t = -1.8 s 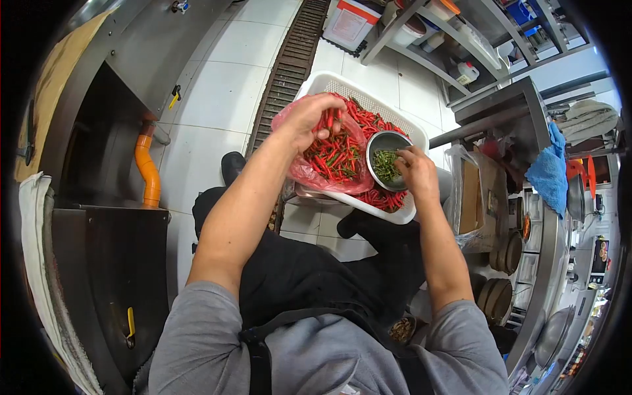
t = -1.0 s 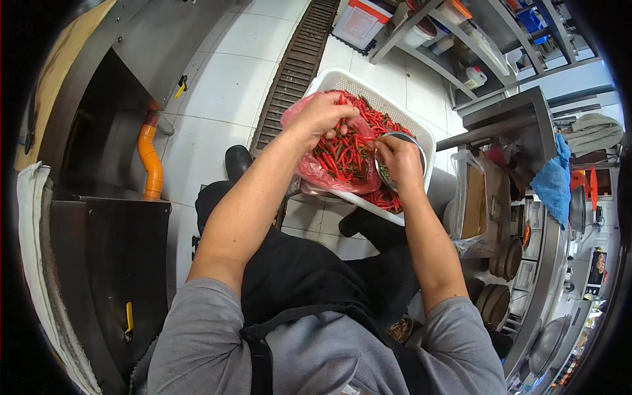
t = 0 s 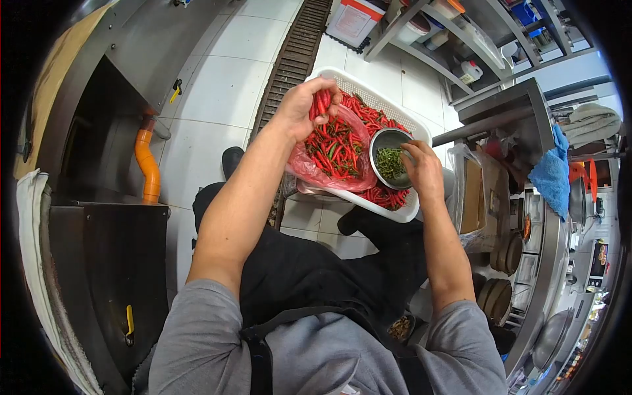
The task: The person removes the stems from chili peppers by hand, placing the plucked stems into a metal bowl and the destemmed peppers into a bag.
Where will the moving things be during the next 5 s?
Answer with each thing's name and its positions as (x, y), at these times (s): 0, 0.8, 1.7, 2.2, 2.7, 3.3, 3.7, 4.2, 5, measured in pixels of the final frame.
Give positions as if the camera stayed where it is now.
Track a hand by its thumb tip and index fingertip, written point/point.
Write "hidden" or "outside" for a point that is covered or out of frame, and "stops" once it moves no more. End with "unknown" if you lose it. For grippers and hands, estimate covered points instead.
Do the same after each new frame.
handful of red chilies: (320, 104) (326, 109) (341, 125) (346, 117) (349, 120) (342, 132) (340, 122) stops
left hand: (333, 83)/(335, 91) (343, 96)/(342, 99) (362, 121)/(359, 126) (364, 121)/(361, 122) (365, 126)/(364, 124) (355, 116)/(353, 123) (353, 130)/(346, 133) (344, 159)/(341, 149) (354, 119)/(350, 120)
right hand: (405, 154)/(404, 146) (363, 134)/(365, 129) (357, 142)/(358, 139) (363, 135)/(357, 134) (368, 133)/(359, 134) (362, 139)/(359, 136) (399, 154)/(397, 146) (393, 156)/(392, 146) (377, 134)/(376, 133)

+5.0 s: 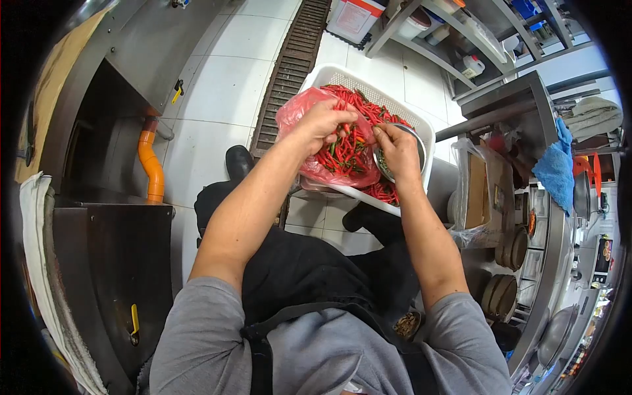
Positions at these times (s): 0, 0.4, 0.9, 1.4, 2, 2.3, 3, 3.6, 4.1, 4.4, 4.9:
handful of red chilies: (341, 120) (350, 127) (320, 101) (317, 100) (341, 122) (342, 121) (346, 126) (324, 96) (330, 54) hidden hidden
single red chili: hidden hidden hidden hidden (370, 119) (355, 129) (360, 130) hidden hidden hidden hidden
left hand: (356, 114)/(352, 115) (366, 122)/(360, 125) (329, 79)/(329, 85) (330, 81)/(332, 82) (358, 108)/(356, 116) (357, 112)/(356, 118) (364, 117)/(361, 122) (339, 88)/(338, 95) (344, 58)/(340, 66) (342, 78)/(342, 73) (310, 117)/(288, 105)
right hand: (379, 129)/(378, 128) (365, 152)/(363, 145) (376, 139)/(375, 129) (346, 125)/(346, 126) (368, 131)/(364, 137) (364, 134)/(360, 131) (371, 138)/(369, 135) (403, 152)/(405, 147) (434, 163)/(438, 153) (437, 158)/(438, 150) (425, 167)/(423, 158)

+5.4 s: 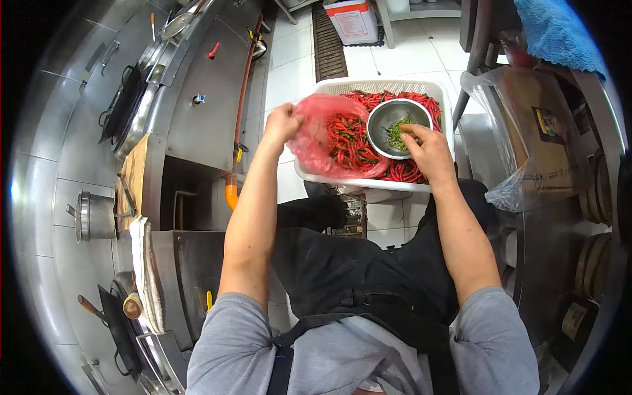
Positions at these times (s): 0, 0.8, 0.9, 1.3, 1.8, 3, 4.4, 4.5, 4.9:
handful of red chilies: hidden hidden hidden hidden (363, 138) (375, 135) (285, 124) (286, 124) (306, 131)
left hand: (303, 113)/(301, 113) (320, 155)/(319, 151) (319, 146)/(320, 143) (329, 136)/(326, 130) (361, 142)/(363, 137) (375, 137)/(376, 131) (296, 121)/(295, 124) (297, 121)/(296, 124) (316, 131)/(316, 132)
right hand: (405, 136)/(404, 129) (402, 134)/(401, 127) (402, 134)/(401, 127) (398, 139)/(397, 131) (378, 152)/(379, 137) (390, 147)/(386, 148) (340, 141)/(334, 138) (344, 140)/(341, 138) (349, 127)/(353, 133)

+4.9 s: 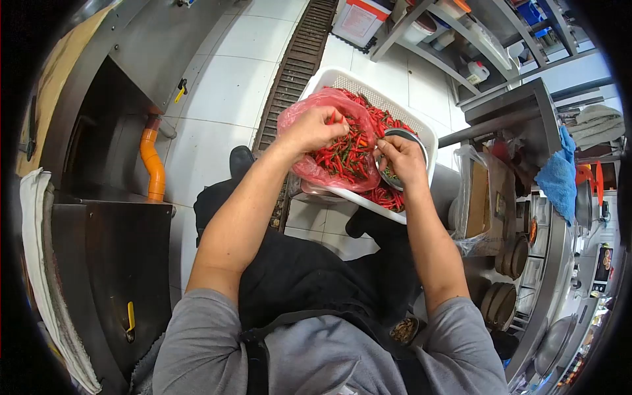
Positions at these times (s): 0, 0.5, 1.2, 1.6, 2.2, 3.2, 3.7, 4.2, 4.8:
handful of red chilies: (334, 121) (343, 129) (350, 125) (348, 130) (318, 114) (341, 127) (338, 119) (329, 112) (335, 123)
left hand: (349, 129)/(344, 129) (361, 126)/(359, 132) (361, 135)/(362, 131) (363, 133)/(356, 138) (333, 97)/(330, 102) (360, 131)/(355, 134) (354, 126)/(348, 130) (346, 116)/(342, 116) (352, 130)/(349, 129)
right hand: (379, 143)/(375, 148) (369, 152)/(363, 158) (372, 155)/(368, 168) (360, 171)/(358, 167) (404, 156)/(407, 146) (364, 150)/(358, 151) (377, 163)/(374, 154) (354, 168)/(354, 158) (385, 134)/(384, 133)

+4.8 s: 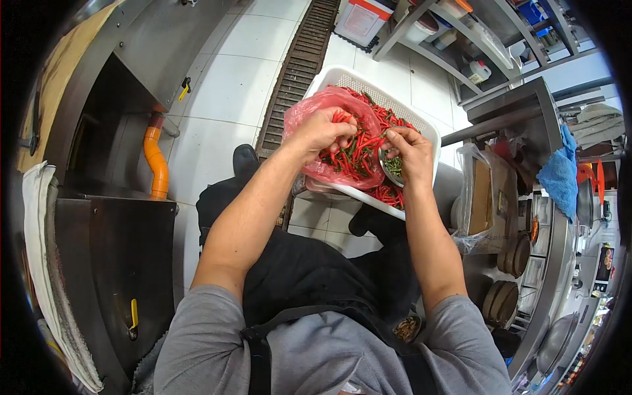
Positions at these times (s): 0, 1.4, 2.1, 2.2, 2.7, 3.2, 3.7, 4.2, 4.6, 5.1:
handful of red chilies: (341, 120) (351, 147) (360, 146) (356, 142) (357, 142) (327, 120) (324, 120) (349, 136) (348, 131) (308, 105)
single red chili: (372, 141) (370, 155) (379, 153) (374, 149) (365, 156) hidden hidden hidden hidden hidden
left hand: (357, 128)/(354, 127) (364, 133)/(364, 140) (379, 156)/(371, 156) (374, 148)/(367, 150) (373, 148)/(365, 152) (339, 100)/(341, 105) (340, 102)/(341, 105) (368, 132)/(364, 139) (365, 128)/(361, 132) (319, 83)/(324, 91)
right hand: (390, 131)/(388, 130) (382, 146)/(377, 141) (393, 148)/(390, 142) (389, 151)/(385, 146) (368, 172)/(367, 165) (412, 156)/(412, 149) (344, 149)/(348, 144) (390, 137)/(389, 136) (371, 153)/(368, 154) (412, 158)/(413, 150)

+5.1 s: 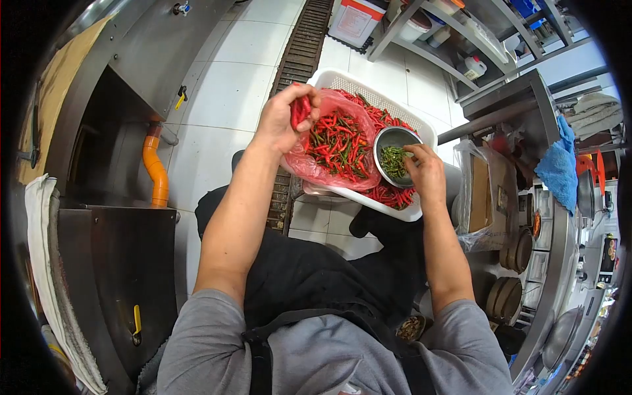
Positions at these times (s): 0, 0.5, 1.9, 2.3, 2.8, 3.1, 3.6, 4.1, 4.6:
handful of red chilies: (299, 110) (305, 113) (342, 135) (338, 130) (341, 143) (341, 137) (341, 139) (305, 113) (335, 136)
single red chili: hidden hidden (350, 125) (355, 139) (348, 143) hidden hidden hidden hidden
left hand: (310, 87)/(315, 95) (317, 94)/(317, 98) (361, 147)/(357, 146) (359, 137)/(355, 139) (356, 135)/(357, 140) (359, 131)/(357, 135) (358, 135)/(355, 138) (316, 92)/(316, 96) (352, 133)/(350, 133)
right hand: (407, 157)/(408, 150) (320, 141)/(330, 138) (369, 135)/(368, 126) (365, 150)/(364, 149) (360, 158)/(358, 154) (366, 153)/(360, 154) (369, 166)/(366, 159) (362, 156)/(366, 150) (385, 126)/(382, 124)

